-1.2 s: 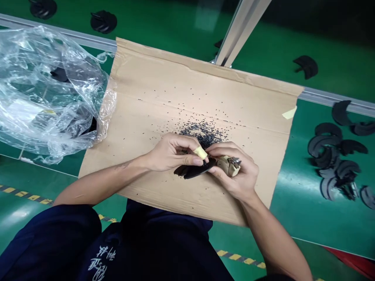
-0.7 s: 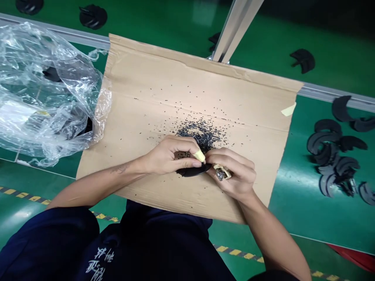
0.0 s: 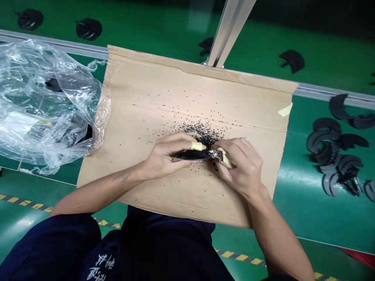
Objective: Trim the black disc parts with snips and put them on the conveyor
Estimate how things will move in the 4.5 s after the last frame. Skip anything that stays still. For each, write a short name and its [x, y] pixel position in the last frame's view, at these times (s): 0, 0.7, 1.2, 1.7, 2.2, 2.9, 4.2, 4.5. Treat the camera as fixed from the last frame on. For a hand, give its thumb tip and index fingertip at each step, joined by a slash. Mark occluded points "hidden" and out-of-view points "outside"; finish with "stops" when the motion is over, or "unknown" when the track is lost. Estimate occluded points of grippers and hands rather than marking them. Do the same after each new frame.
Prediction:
yellow-handled snips: [221, 156] [219, 158] [222, 153] [224, 151] [233, 174] [219, 158] [229, 149] [228, 150]
black disc assembly: [192, 155] [193, 158] [191, 156] [194, 144] [200, 156] [199, 158] [198, 144] [158, 18]
left hand: [199, 158]/[206, 147] [200, 163]/[207, 152] [200, 162]/[208, 147] [196, 147]/[195, 135] [188, 149]/[202, 147] [195, 156]/[202, 151] [195, 143]/[200, 137] outside/[157, 16]
right hand: [216, 150]/[213, 147] [217, 147]/[215, 147] [224, 146]/[218, 143] [214, 149]/[213, 141] [213, 162]/[212, 160] [221, 147]/[216, 145] [228, 143]/[224, 137] [233, 144]/[226, 137]

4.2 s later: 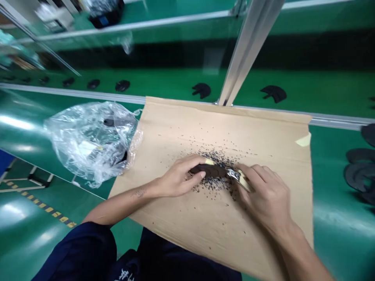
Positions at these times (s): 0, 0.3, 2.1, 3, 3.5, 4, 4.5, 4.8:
yellow-handled snips: [239, 178] [237, 178] [232, 195] [250, 183] [239, 182] [236, 183] [246, 194] [231, 193]
black disc assembly: [208, 171] [180, 81] [152, 96] stops
black round disc: hidden hidden hidden [201, 171] [207, 178] [205, 174] [210, 182] [205, 184]
black notched crescent part: [202, 91] [202, 91] [214, 167] [223, 173] [224, 180] [222, 179] [231, 183] [222, 187]
left hand: [205, 170]/[209, 165] [179, 69]/[178, 83] [117, 108]/[115, 97] [208, 174]/[204, 159] [209, 177]/[217, 164] [209, 175]/[215, 160] [214, 188]/[217, 175] [212, 191]/[216, 178]
right hand: [237, 172]/[232, 165] [242, 173]/[235, 166] [224, 186]/[218, 187] [228, 181]/[229, 177] [219, 182]/[221, 178] [216, 183]/[217, 176] [215, 185]/[220, 182] [213, 188]/[214, 186]

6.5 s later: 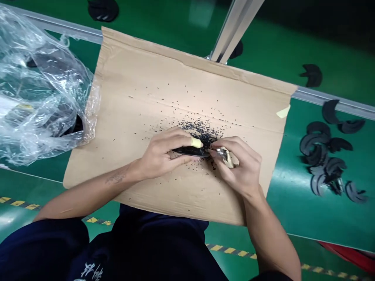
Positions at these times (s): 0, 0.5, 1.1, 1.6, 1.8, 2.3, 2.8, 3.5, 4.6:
yellow-handled snips: [226, 157] [218, 158] [222, 152] [221, 159] [214, 168] [218, 158] [219, 159] [219, 159] [222, 155]
black round disc: [189, 151] [193, 157] [191, 157] [193, 151] [197, 151] [197, 157] [198, 162] [201, 159] [137, 8]
black notched crescent part: [199, 153] [200, 159] [200, 158] [201, 152] [203, 155] [203, 161] [205, 167] [207, 162] [135, 8]
black notched crescent part: [237, 49] [237, 49] [237, 49] [237, 49] [237, 49] [237, 49] [237, 49] [237, 49] [207, 31]
left hand: [202, 159]/[203, 146] [202, 161]/[204, 153] [206, 166]/[206, 154] [203, 156]/[204, 143] [196, 149]/[206, 147] [195, 153]/[202, 149] [199, 156]/[205, 156] [201, 158]/[204, 152] [213, 35]/[207, 24]
right hand: [213, 152]/[212, 148] [217, 150]/[212, 146] [222, 146]/[216, 146] [205, 154]/[205, 149] [208, 157]/[204, 154] [218, 150]/[210, 145] [215, 148]/[211, 144] [215, 147]/[211, 147] [233, 152]/[226, 151]

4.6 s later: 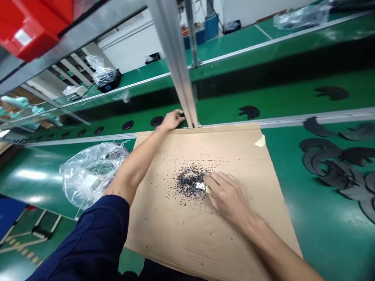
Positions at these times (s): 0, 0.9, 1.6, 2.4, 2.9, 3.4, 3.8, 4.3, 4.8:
yellow-handled snips: [205, 188] [197, 196] [193, 201] [201, 190] [206, 184] [206, 182] [203, 185] stops
black round disc: hidden hidden hidden [90, 161] [172, 165] [171, 179] [175, 182] [178, 183] [181, 183]
black notched crescent part: [182, 118] [188, 187] [183, 190] [192, 185] [197, 182] [199, 180] [197, 183] [197, 185] [196, 186]
left hand: [184, 120]/[181, 116] [113, 164]/[110, 171] [114, 154]/[111, 151] [80, 162]/[85, 164] [169, 166]/[171, 162] [175, 180]/[177, 169] [179, 184]/[179, 172] [182, 188]/[180, 169] [183, 186]/[184, 169]
right hand: [214, 184]/[206, 184] [188, 193]/[183, 192] [188, 194]/[183, 195] unknown

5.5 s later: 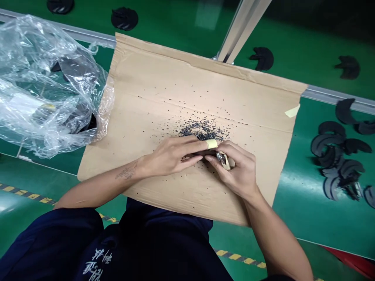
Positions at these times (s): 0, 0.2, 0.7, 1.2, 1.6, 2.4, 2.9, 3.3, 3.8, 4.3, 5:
yellow-handled snips: [224, 160] [231, 166] [227, 166] [223, 168] [229, 163] [221, 159] [222, 159] [220, 153] [265, 129] [224, 159] [223, 152]
black round disc: [196, 154] [195, 152] [198, 156] [196, 159] [196, 152] [200, 156] [198, 158] [195, 155] [181, 121] [193, 139] [196, 151]
black notched crescent part: [209, 154] [211, 156] [210, 160] [207, 162] [210, 156] [205, 158] [204, 159] [201, 155] [193, 125] [200, 143] [203, 156]
left hand: [202, 155]/[214, 144] [208, 164]/[212, 146] [204, 163]/[216, 150] [204, 162]/[209, 154] [206, 159]/[211, 145] [203, 160]/[207, 153] [203, 162]/[209, 155] [204, 157]/[208, 149] [186, 121]/[183, 113] [197, 143]/[199, 134] [195, 147]/[204, 143]
right hand: [205, 156]/[209, 152] [210, 158]/[210, 156] [209, 160]/[208, 156] [207, 161]/[205, 158] [207, 159]/[211, 156] [214, 151]/[212, 147] [216, 150]/[214, 150] [215, 148]/[215, 143] [256, 134]/[250, 114] [213, 168]/[210, 142] [220, 154]/[221, 135]

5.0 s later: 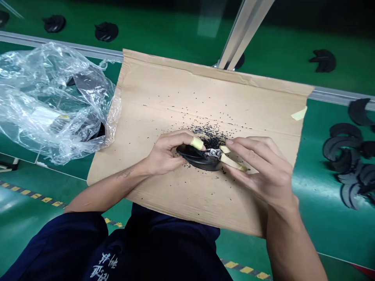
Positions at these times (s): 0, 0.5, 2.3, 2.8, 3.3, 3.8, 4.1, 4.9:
yellow-handled snips: [226, 158] [226, 159] [273, 167] stops
black round disc: [198, 158] [199, 161] [141, 25] stops
black round disc: hidden hidden hidden hidden hidden [128, 133] [196, 145] [188, 140]
black notched crescent part: [204, 162] [206, 165] [143, 25] stops
black notched crescent part: [240, 61] hidden hidden [181, 138] [202, 152] [186, 157] [210, 164] [215, 150]
right hand: [224, 159]/[223, 140] [223, 160]/[223, 141] [285, 179]/[288, 162] [185, 143]/[167, 129] [185, 151]/[190, 139] [177, 158]/[182, 143] [200, 162]/[198, 151] [208, 147]/[205, 143]

